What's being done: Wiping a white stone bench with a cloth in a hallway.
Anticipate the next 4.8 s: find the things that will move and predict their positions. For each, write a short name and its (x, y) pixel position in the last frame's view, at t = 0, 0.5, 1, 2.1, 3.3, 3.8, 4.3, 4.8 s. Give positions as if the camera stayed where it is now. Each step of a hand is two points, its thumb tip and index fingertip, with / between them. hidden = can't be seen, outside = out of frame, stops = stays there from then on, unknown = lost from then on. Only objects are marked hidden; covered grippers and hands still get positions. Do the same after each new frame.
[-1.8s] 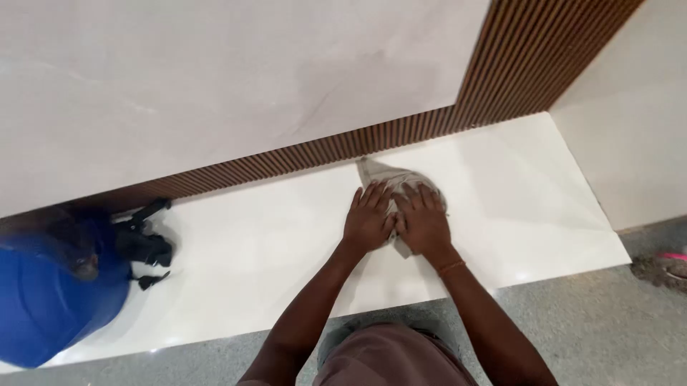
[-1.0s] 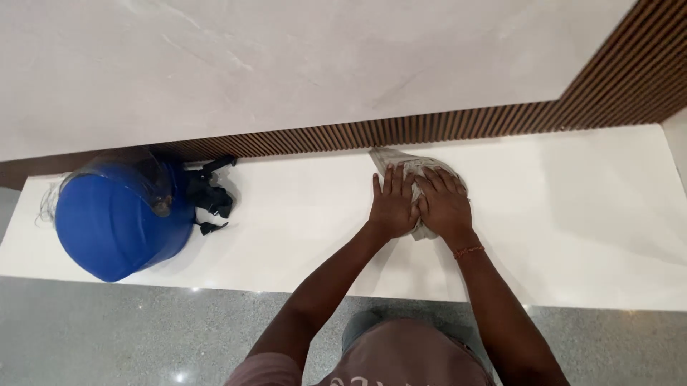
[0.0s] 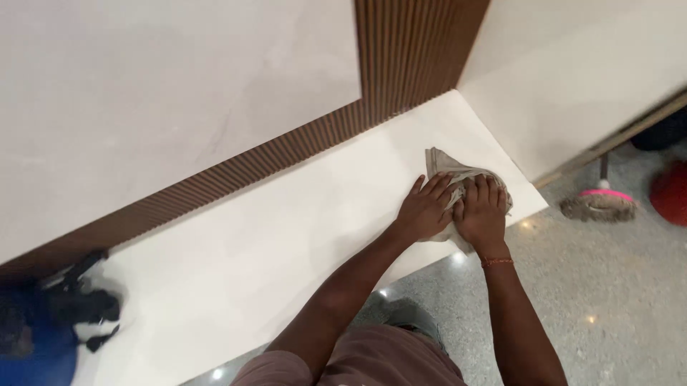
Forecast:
grey-beige cloth: (464, 195) (296, 275) (222, 294) (296, 199) (120, 211) (187, 269) (188, 251) (169, 206)
left hand: (453, 211)/(455, 181) (305, 298)/(283, 273) (235, 307)/(199, 291) (298, 216)/(276, 191) (141, 217)/(98, 208) (196, 282)/(159, 269) (196, 262)/(163, 250) (173, 213)/(134, 199)
right hand: (458, 201)/(469, 178) (300, 282)/(288, 262) (229, 298)/(207, 280) (296, 205)/(289, 188) (115, 207)/(96, 196) (192, 267)/(174, 251) (197, 256)/(174, 243) (180, 208)/(167, 192)

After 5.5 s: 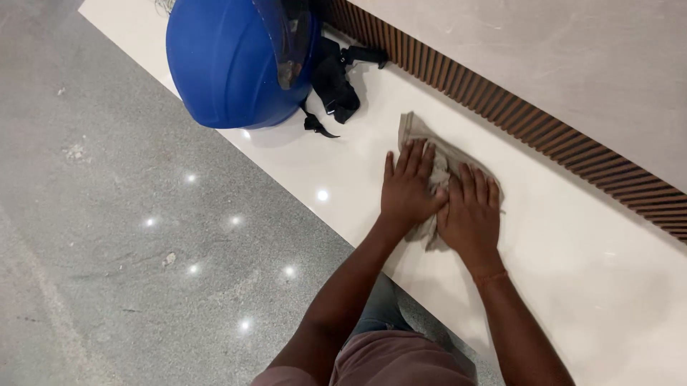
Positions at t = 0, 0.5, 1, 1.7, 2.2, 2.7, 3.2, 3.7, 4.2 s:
grey-beige cloth: (443, 180) (438, 119) (558, 254) (566, 272) (616, 304) (574, 359) (602, 317) outside outside
left hand: (444, 187)/(429, 144) (440, 127)/(420, 86) (547, 263)/(551, 214) (553, 276)/(554, 235) (605, 304)/(609, 266) (552, 381)/(562, 342) (585, 322)/(597, 289) outside outside/(621, 372)
right hand: (445, 196)/(452, 176) (446, 145)/(450, 121) (545, 281)/(565, 267) (574, 266)/(592, 250) (629, 304)/(651, 288) (566, 372)/(592, 350) (603, 325)/(626, 305) outside outside

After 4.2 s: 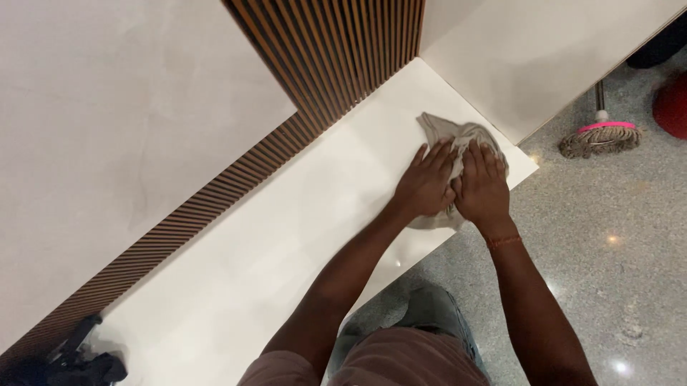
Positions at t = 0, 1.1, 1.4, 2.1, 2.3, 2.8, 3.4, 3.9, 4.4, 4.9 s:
grey-beige cloth: (459, 166) (446, 152) (441, 176) (433, 196) (461, 176) (441, 184) (361, 265) (356, 273) (268, 297) (259, 280)
left hand: (449, 190)/(449, 153) (426, 177)/(415, 150) (420, 197)/(401, 175) (428, 210)/(393, 197) (465, 195)/(433, 169) (430, 198)/(421, 176) (357, 252)/(325, 242) (365, 255)/(328, 253) (301, 273)/(270, 267) (160, 357)/(170, 336)
right hand: (457, 177)/(468, 151) (431, 167)/(428, 137) (433, 182)/(421, 156) (424, 198)/(414, 185) (461, 182)/(456, 165) (432, 197)/(436, 163) (363, 250)/(338, 226) (372, 252)/(346, 234) (302, 272)/(282, 255) (285, 227)/(264, 213)

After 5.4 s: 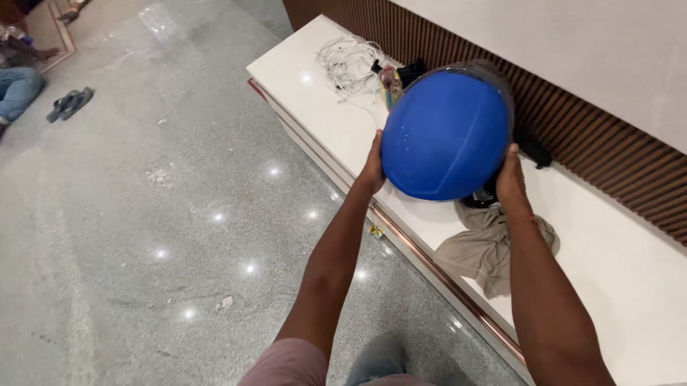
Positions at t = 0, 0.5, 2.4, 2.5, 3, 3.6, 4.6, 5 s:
grey-beige cloth: (492, 247) (492, 247) (492, 247) (448, 279) (427, 161) (409, 209) (525, 310) (407, 198)
blue helmet with visor: (448, 132) (526, 222) outside outside hidden hidden hidden hidden
left hand: (378, 131)/(396, 132) (444, 261)/(433, 218) outside/(588, 381) (482, 337)/(492, 315) (420, 193)/(428, 173) (405, 249)/(411, 223) (492, 339)/(511, 317) (402, 239)/(417, 221)
right hand: (515, 143)/(505, 137) (619, 238)/(581, 212) unknown

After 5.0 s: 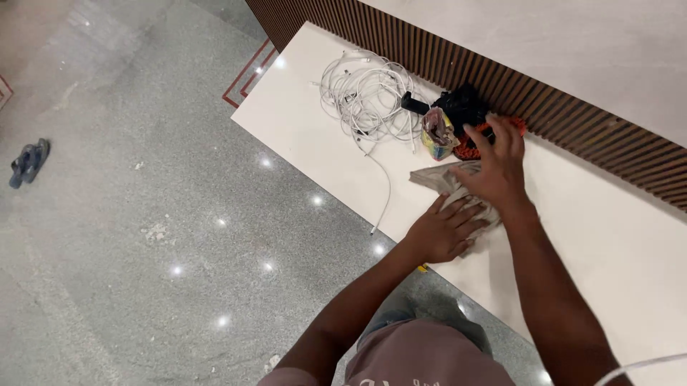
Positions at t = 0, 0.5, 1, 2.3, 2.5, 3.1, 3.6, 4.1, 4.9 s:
grey-beige cloth: (462, 193) (469, 201) (482, 218) (513, 234) (518, 238) (520, 225) (563, 237) (580, 252) (454, 164)
bunch of orange brush, black item and colourful packet: (462, 123) (480, 130) (573, 204) outside outside outside outside hidden hidden
loose white cables: hidden hidden (449, 150) outside outside (681, 304) outside hidden hidden
left hand: (468, 243)/(483, 220) (474, 242)/(489, 222) (470, 257)/(484, 239) (481, 271)/(491, 254) (491, 275)/(500, 256) (492, 265)/(502, 249) (524, 274)/(536, 258) (558, 320)/(586, 300) (448, 220)/(460, 193)
right hand: (456, 169)/(470, 132) (461, 161)/(468, 130) (555, 233)/(566, 204) unknown

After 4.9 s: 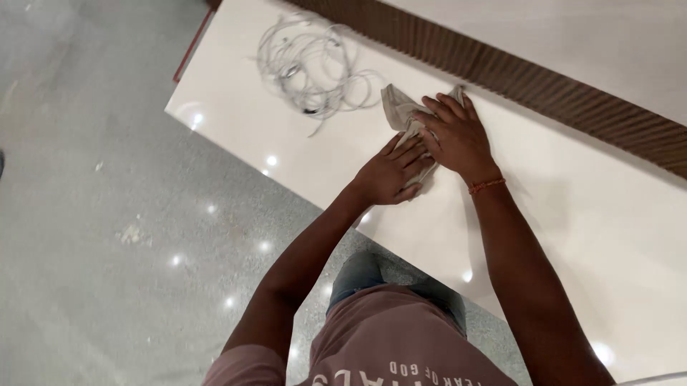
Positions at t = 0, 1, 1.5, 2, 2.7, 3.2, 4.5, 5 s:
grey-beige cloth: (421, 127) (507, 201) (391, 162) (395, 171) (418, 143) (450, 150) (463, 154) (410, 91)
tangled bundle of white cables: (308, 64) (308, 64) (308, 64) (325, 1) (382, 36) outside outside hidden
small metallic connector: hidden hidden hidden hidden (364, 51) (364, 51) (364, 51) (399, 39)
left hand: (419, 188)/(431, 157) (467, 243)/(490, 229) (380, 207)/(397, 188) (386, 196)/(401, 178) (393, 197)/(405, 181) (423, 204)/(435, 191) (438, 199)/(450, 176) (404, 129)/(411, 103)
right hand: (423, 131)/(416, 114) (494, 228)/(507, 200) (307, 80)/(326, 10) (266, 34)/outside (366, 32)/outside (667, 172)/outside (520, 161)/(537, 124) (390, 38)/(386, 36)

